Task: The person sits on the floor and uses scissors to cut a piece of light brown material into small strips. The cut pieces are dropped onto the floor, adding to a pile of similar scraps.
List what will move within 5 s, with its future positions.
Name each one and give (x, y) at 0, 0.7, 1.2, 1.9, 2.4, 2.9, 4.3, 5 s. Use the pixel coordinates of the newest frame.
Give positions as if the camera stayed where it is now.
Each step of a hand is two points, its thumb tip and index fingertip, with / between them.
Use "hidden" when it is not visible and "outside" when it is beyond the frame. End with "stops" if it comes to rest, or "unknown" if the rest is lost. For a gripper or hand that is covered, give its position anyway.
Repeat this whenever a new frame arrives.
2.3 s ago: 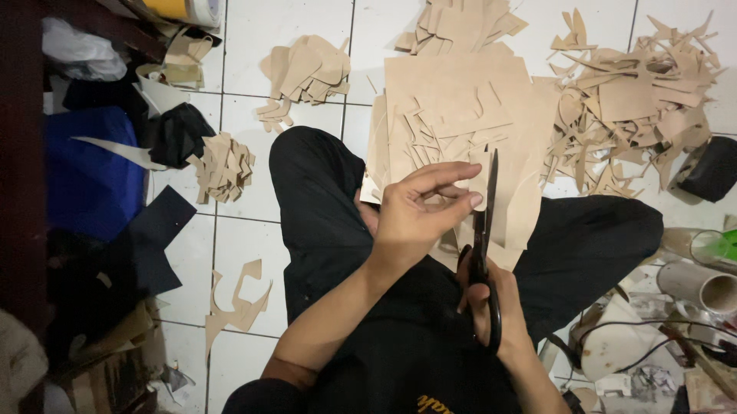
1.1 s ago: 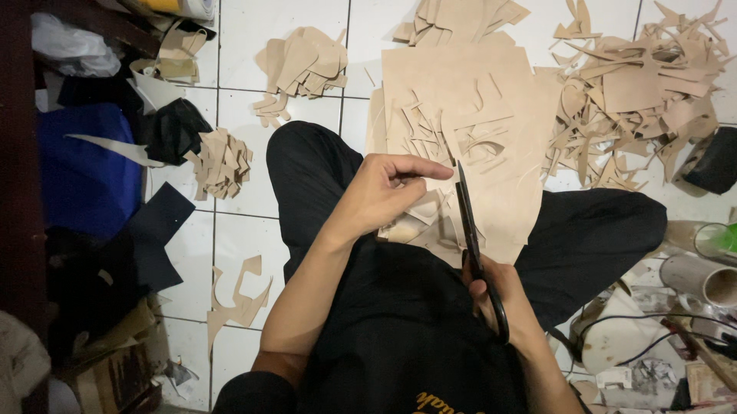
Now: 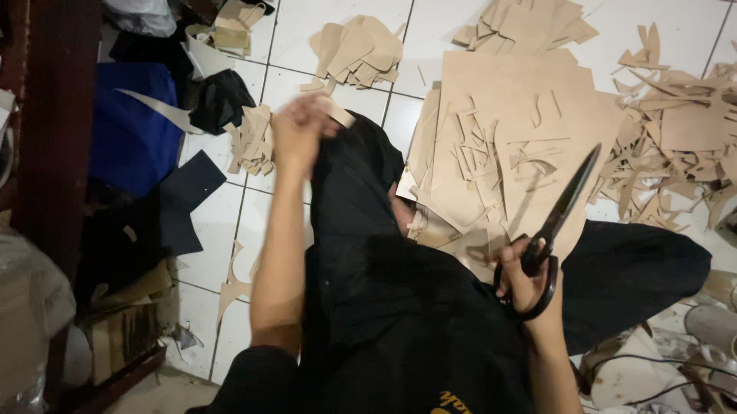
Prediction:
large black scissors: (549, 233) (572, 245) (584, 254) (652, 227) (593, 218) (528, 252) (514, 285) (518, 279)
tan piece of material: hidden hidden (510, 191) (521, 202) (523, 182) (532, 173) (527, 175) (536, 184)
left hand: (323, 116)/(323, 94) (395, 138)/(401, 128) (509, 194)/(515, 192) (482, 192)/(490, 185) (515, 185)/(514, 155) (535, 181)/(524, 147) (520, 201)/(534, 134) (528, 210)/(547, 153)
right hand: (501, 246)/(498, 257) (541, 260)/(562, 256) (560, 270)/(571, 271) (551, 222)/(583, 229) (582, 229)/(555, 210) (526, 285)/(493, 261) (523, 327)/(487, 303) (521, 321)/(496, 312)

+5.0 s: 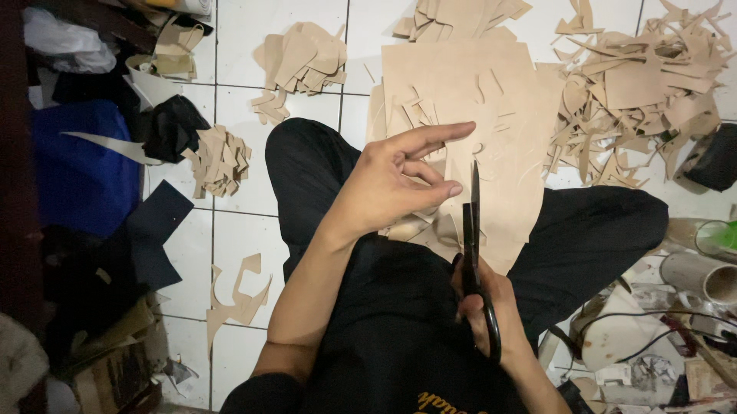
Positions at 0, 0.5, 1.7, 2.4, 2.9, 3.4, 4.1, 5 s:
large black scissors: (472, 259) (473, 259) (480, 245) (484, 243) (485, 252) (485, 243) (488, 246) (482, 242)
tan piece of material: (463, 164) (464, 151) (474, 182) (490, 179) (459, 180) (468, 189) (475, 192) (480, 166)
left hand: (460, 191)/(468, 132) (459, 188)/(464, 109) (483, 181)/(473, 170) (476, 182)/(468, 197) (473, 177)/(464, 183) (484, 185)/(479, 187) (483, 192)/(476, 184) (481, 187)/(474, 165)
right hand: (474, 301)/(460, 295) (458, 278)/(461, 293) (483, 290)/(457, 312) (496, 299)/(452, 281) (503, 305)/(458, 292) (507, 305)/(443, 269) (507, 309)/(455, 288) (484, 294)/(443, 275)

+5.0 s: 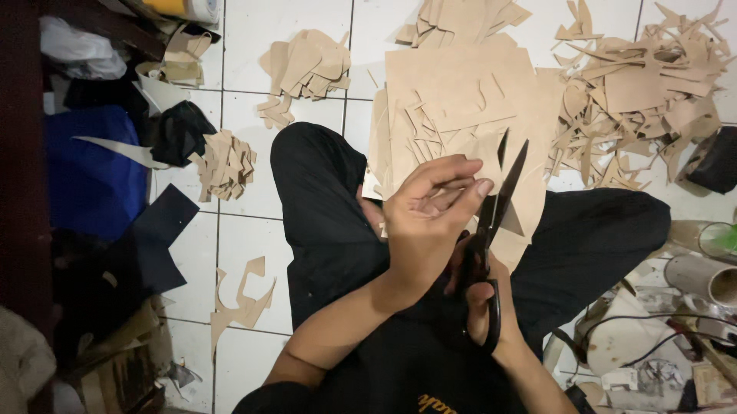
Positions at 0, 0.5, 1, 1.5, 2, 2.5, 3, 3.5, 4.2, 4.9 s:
large black scissors: (484, 241) (483, 243) (484, 241) (482, 237) (526, 205) (543, 167) (520, 172) (498, 201) (558, 227) (568, 237)
tan piece of material: (481, 167) (481, 167) (475, 169) (475, 172) (454, 173) (463, 213) (451, 208) (253, 127) hidden hidden
left hand: (483, 187)/(476, 166) (478, 186)/(473, 152) (477, 184)/(473, 151) (476, 186)/(473, 155) (453, 178)/(444, 166) (454, 214)/(461, 207) (441, 211)/(443, 202) (255, 134)/(251, 130) (459, 187)/(468, 174) (521, 201)/(525, 202)
right hand: (486, 291)/(446, 276) (483, 299)/(454, 282) (479, 291)/(469, 290) (462, 263)/(465, 275) (487, 211)/(479, 240) (478, 195)/(498, 184) (459, 202)/(479, 193) (455, 219)/(467, 216) (526, 241)/(542, 242) (536, 245)/(548, 252)

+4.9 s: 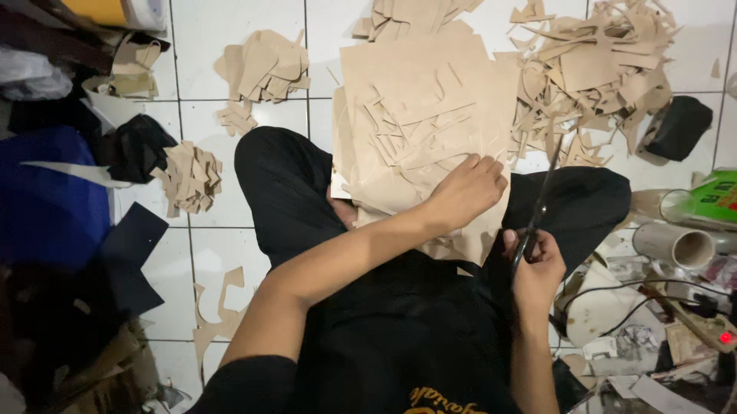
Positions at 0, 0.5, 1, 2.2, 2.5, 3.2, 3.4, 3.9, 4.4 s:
large black scissors: (536, 219) (534, 211) (470, 239) (527, 200) (567, 179) (534, 178) (469, 220) (459, 229) (459, 230)
tan piece of material: (489, 178) (406, 124) (430, 151) (451, 217) (449, 194) (454, 179) (425, 152) (439, 159) (434, 159)
left hand: (488, 187)/(492, 187) (419, 90)/(405, 92) (434, 156)/(430, 129) (458, 255)/(491, 164) (367, 137)/(331, 103) (448, 192)/(445, 158) (431, 157)/(416, 124) (446, 167)/(438, 130) (438, 171)/(438, 138)
right hand: (506, 230)/(518, 235) (508, 238)/(514, 235) (467, 281)/(442, 254) (467, 237)/(477, 233) (474, 211)/(498, 203) (480, 196)/(484, 185) (460, 261)/(436, 226) (461, 292)/(432, 257) (457, 284)/(442, 269)

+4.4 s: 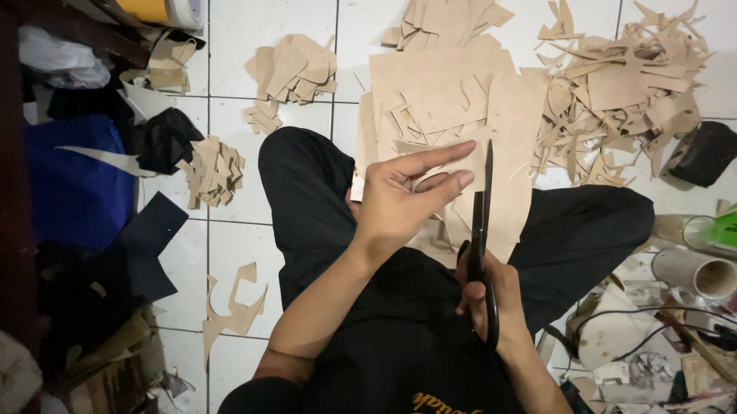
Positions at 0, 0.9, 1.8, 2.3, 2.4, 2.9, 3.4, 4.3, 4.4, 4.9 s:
large black scissors: (480, 239) (483, 242) (480, 241) (479, 255) (479, 255) (481, 247) (472, 245) (471, 248) (472, 248) (473, 242)
tan piece of material: (463, 167) (461, 182) (455, 182) (448, 173) (447, 172) (464, 158) (475, 168) (466, 164) (468, 164) (467, 173)
left hand: (467, 179)/(468, 147) (465, 202)/(472, 174) (463, 178)/(446, 128) (460, 171)/(436, 114) (459, 171)/(436, 110) (456, 188)/(443, 149) (472, 185)/(462, 158) (462, 186)/(459, 148) (465, 186)/(463, 144) (468, 194)/(467, 156)
right hand: (477, 292)/(459, 277) (490, 296)/(466, 286) (486, 294)/(456, 285) (490, 301)/(464, 316) (490, 308)/(461, 300) (495, 290)/(454, 315) (468, 297)/(438, 290) (469, 303)/(456, 295) (472, 306)/(461, 297) (454, 265)/(456, 274)

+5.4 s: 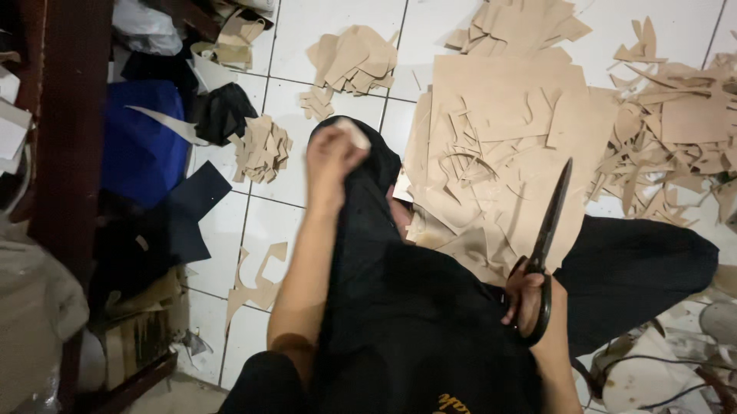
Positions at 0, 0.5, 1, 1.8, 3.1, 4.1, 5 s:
large black scissors: (541, 251) (549, 256) (575, 256) (581, 197) (516, 248) (612, 232) (509, 256)
larger tan piece of material: hidden hidden hidden (527, 196) (520, 179) (541, 208) (526, 174)
left hand: (349, 137)/(346, 133) (315, 120)/(290, 124) (500, 193)/(496, 158) (472, 159)/(471, 154) (522, 170)/(513, 139) (505, 239)/(556, 180) (514, 193)/(516, 152)
right hand: (535, 263)/(514, 278) (542, 276)/(517, 297) (560, 268)/(535, 289) (526, 201)/(551, 203) (509, 300)/(491, 282) (553, 237)/(544, 254) (503, 299)/(474, 276)

